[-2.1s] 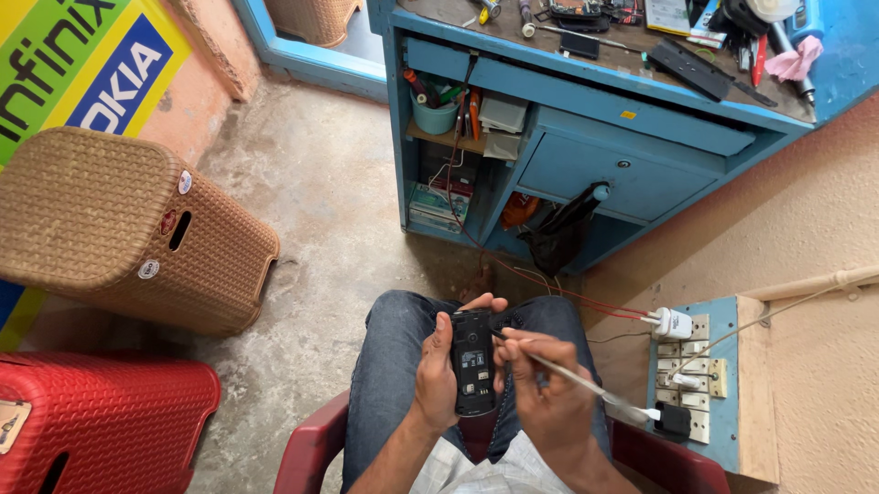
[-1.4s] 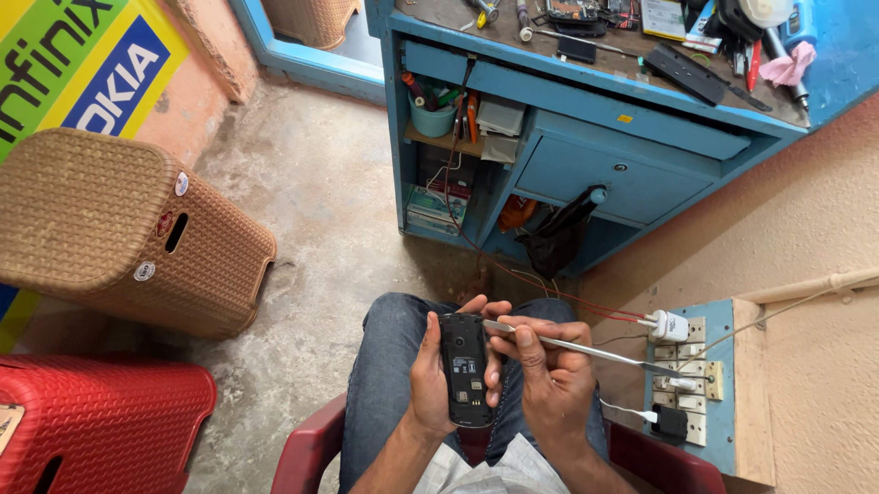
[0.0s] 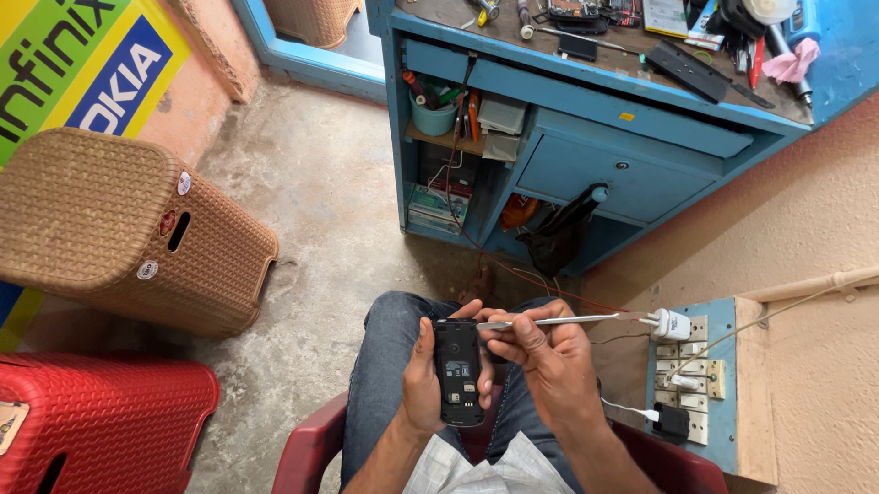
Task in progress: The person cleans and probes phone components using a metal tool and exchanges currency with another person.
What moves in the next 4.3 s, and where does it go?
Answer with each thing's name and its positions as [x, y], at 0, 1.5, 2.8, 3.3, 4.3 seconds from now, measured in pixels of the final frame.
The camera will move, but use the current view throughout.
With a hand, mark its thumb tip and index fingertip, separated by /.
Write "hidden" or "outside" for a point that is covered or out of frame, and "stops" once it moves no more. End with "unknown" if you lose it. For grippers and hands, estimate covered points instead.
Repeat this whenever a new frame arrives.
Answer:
metal pry tool: [560, 321] [582, 351] [573, 353] [577, 358] [567, 336]
black phone chassis: [459, 372] [471, 376] [452, 341] [458, 338] [452, 326]
left hand: [418, 321]/[479, 303] [440, 324]/[494, 310] [410, 291]/[467, 271] [414, 288]/[472, 269] [406, 277]/[462, 256]
right hand: [528, 317]/[523, 318] [522, 339]/[528, 332] [515, 348]/[519, 342] [509, 345]/[517, 341] [522, 336]/[522, 334]

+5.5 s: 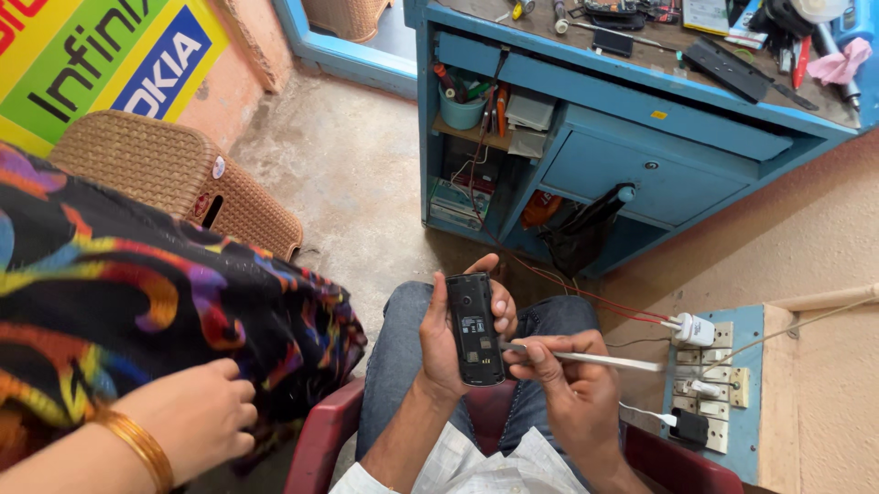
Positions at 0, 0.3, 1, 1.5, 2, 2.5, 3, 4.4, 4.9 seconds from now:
metal pry tool: [593, 358] [591, 342] [540, 317] [548, 319] [551, 325] [588, 294] [580, 288] [656, 394] [637, 392]
black phone chassis: [475, 329] [478, 324] [509, 309] [513, 310] [518, 318] [540, 349] [502, 335] [540, 349] [531, 349]
left hand: [434, 273]/[495, 256] [433, 272]/[494, 253] [465, 275]/[496, 249] [468, 277]/[501, 245] [473, 289]/[504, 252] [520, 377]/[519, 313] [523, 350]/[508, 310] [571, 373]/[539, 323] [558, 371]/[527, 321]
right hand: [540, 348]/[543, 346] [549, 337]/[549, 337] [507, 355]/[527, 320] [515, 352]/[533, 319] [516, 361]/[540, 323] [573, 356]/[559, 314] [565, 310]/[545, 303] [595, 370]/[598, 367] [578, 368]/[588, 371]

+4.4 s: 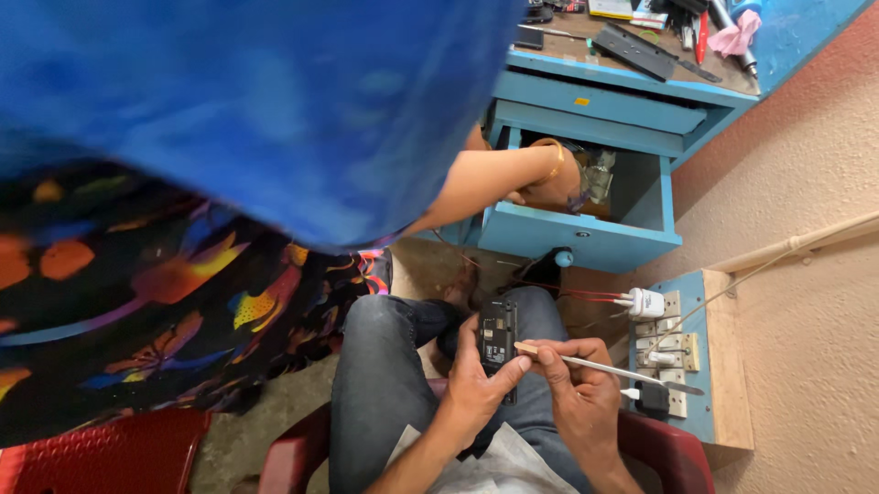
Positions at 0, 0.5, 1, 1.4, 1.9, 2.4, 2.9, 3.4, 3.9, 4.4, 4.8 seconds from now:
metal pry tool: [607, 369] [588, 371] [583, 362] [613, 363] [593, 375] [597, 329] [587, 324] [565, 375] [545, 380] [541, 380] [549, 378]
black phone chassis: [496, 340] [487, 341] [481, 340] [482, 339] [483, 345] [478, 353] [471, 347] [469, 340] [464, 339] [468, 338] [462, 344]
left hand: [526, 360]/[493, 314] [514, 360]/[480, 314] [503, 361]/[473, 314] [502, 368]/[477, 314] [504, 371]/[466, 312] [498, 376]/[467, 316] [482, 365]/[467, 318] [479, 354]/[466, 312] [473, 351]/[462, 314] [487, 361]/[463, 313] [472, 367]/[465, 319]
right hand: [548, 354]/[552, 351] [531, 354]/[541, 357] [531, 350]/[533, 351] [544, 343]/[550, 340] [529, 336]/[536, 331] [538, 328]/[538, 327] [535, 322]/[535, 323] [519, 336]/[507, 327] [496, 350]/[487, 332] stops

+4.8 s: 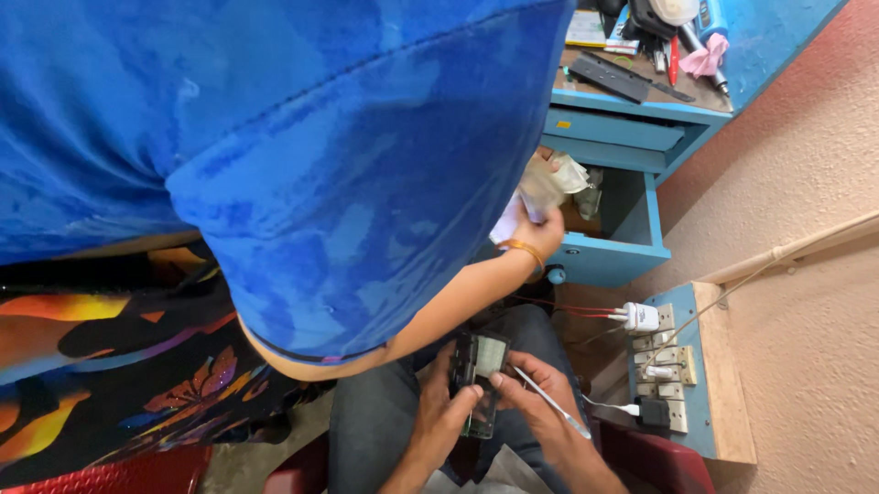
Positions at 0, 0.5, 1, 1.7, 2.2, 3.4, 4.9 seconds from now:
metal pry tool: [549, 399] [562, 386] [662, 351] hidden hidden [696, 80] [696, 80]
black phone chassis: [463, 366] [455, 371] [458, 397] hidden hidden [487, 381] [506, 365]
phone front cover with screen window: [485, 381] [492, 373] [588, 334] [596, 41] [587, 47] stops
green phone circuit board: [467, 380] [460, 378] [464, 397] hidden hidden [498, 381] [558, 391]
left hand: [474, 390]/[466, 341] [458, 377]/[467, 342] [464, 395]/[472, 359] [440, 438]/[446, 394] [441, 447]/[446, 403] [489, 376]/[519, 358] [487, 354]/[530, 348]
right hand: [497, 378]/[490, 360] [510, 366]/[503, 346] [606, 331]/[601, 311] [605, 41]/[614, 31] [635, 17]/[636, 9] [540, 345]/[537, 323] [562, 348]/[533, 353]

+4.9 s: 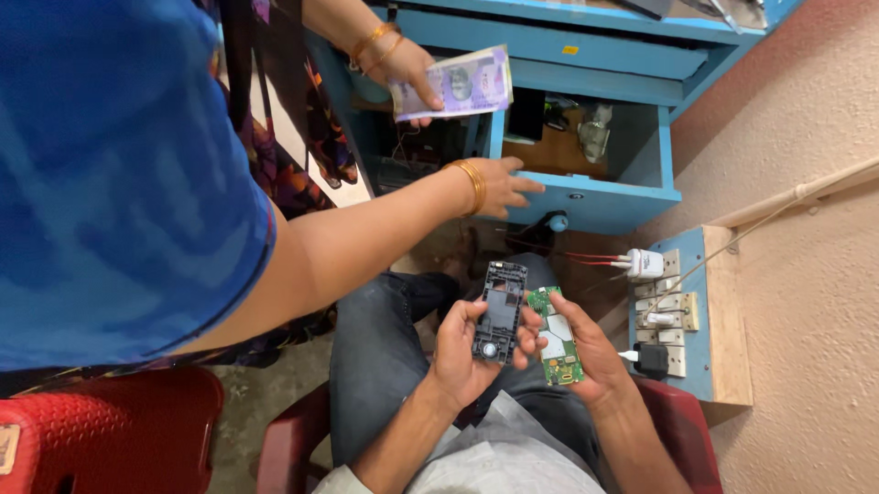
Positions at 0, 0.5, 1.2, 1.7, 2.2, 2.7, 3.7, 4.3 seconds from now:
black phone chassis: [500, 312] [514, 310] [648, 258] [622, 305] [610, 317] [577, 288] [489, 316] [503, 304]
green phone circuit board: [554, 336] [558, 296] [697, 268] [668, 316] [653, 320] [625, 297] [601, 322] [569, 317]
left hand: [481, 301]/[525, 294] [495, 295]/[542, 298] [492, 199]/[552, 204] outside outside [397, 124]/[483, 162] [416, 169]/[437, 169] [443, 69]/[453, 73]
right hand: [558, 293]/[528, 299] [539, 282]/[531, 265] [681, 244]/[680, 220] [657, 291]/[651, 266] [640, 300]/[633, 278] [606, 274]/[613, 248] [589, 298]/[570, 275] [602, 276]/[553, 274]

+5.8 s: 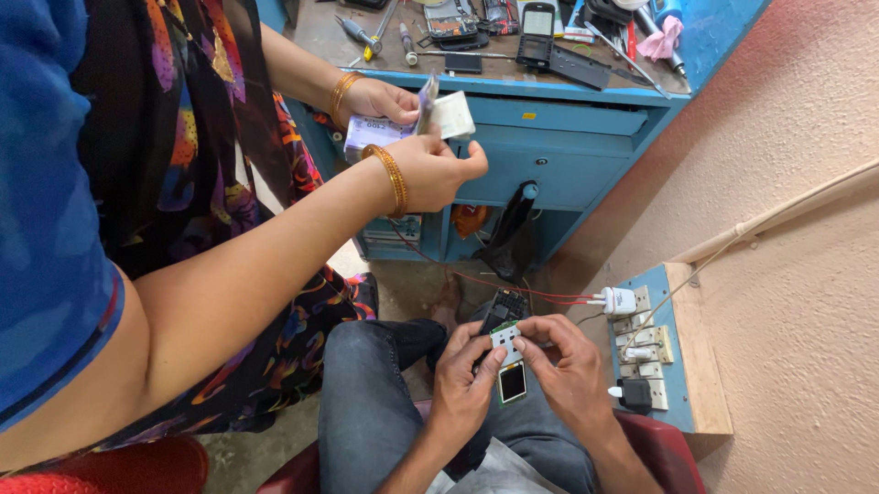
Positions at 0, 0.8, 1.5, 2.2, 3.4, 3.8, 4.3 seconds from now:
black phone chassis: [503, 313] [501, 311] [499, 307] [479, 309] [461, 289] [468, 317] [482, 320]
green phone circuit board: [508, 361] [503, 361] [502, 360] [491, 368] [480, 347] [525, 329] [492, 348]
left hand: [426, 140]/[416, 145] [521, 309]/[520, 295] [494, 352]/[498, 338] [466, 330]/[470, 330] [452, 312]/[459, 312] [455, 325]/[477, 326] [489, 336]/[504, 348]
right hand: [519, 343]/[522, 330] [510, 347]/[513, 337] [508, 356]/[514, 352] [498, 363]/[503, 358] [491, 366]/[491, 356] [525, 354]/[526, 341] [513, 348]/[511, 315]

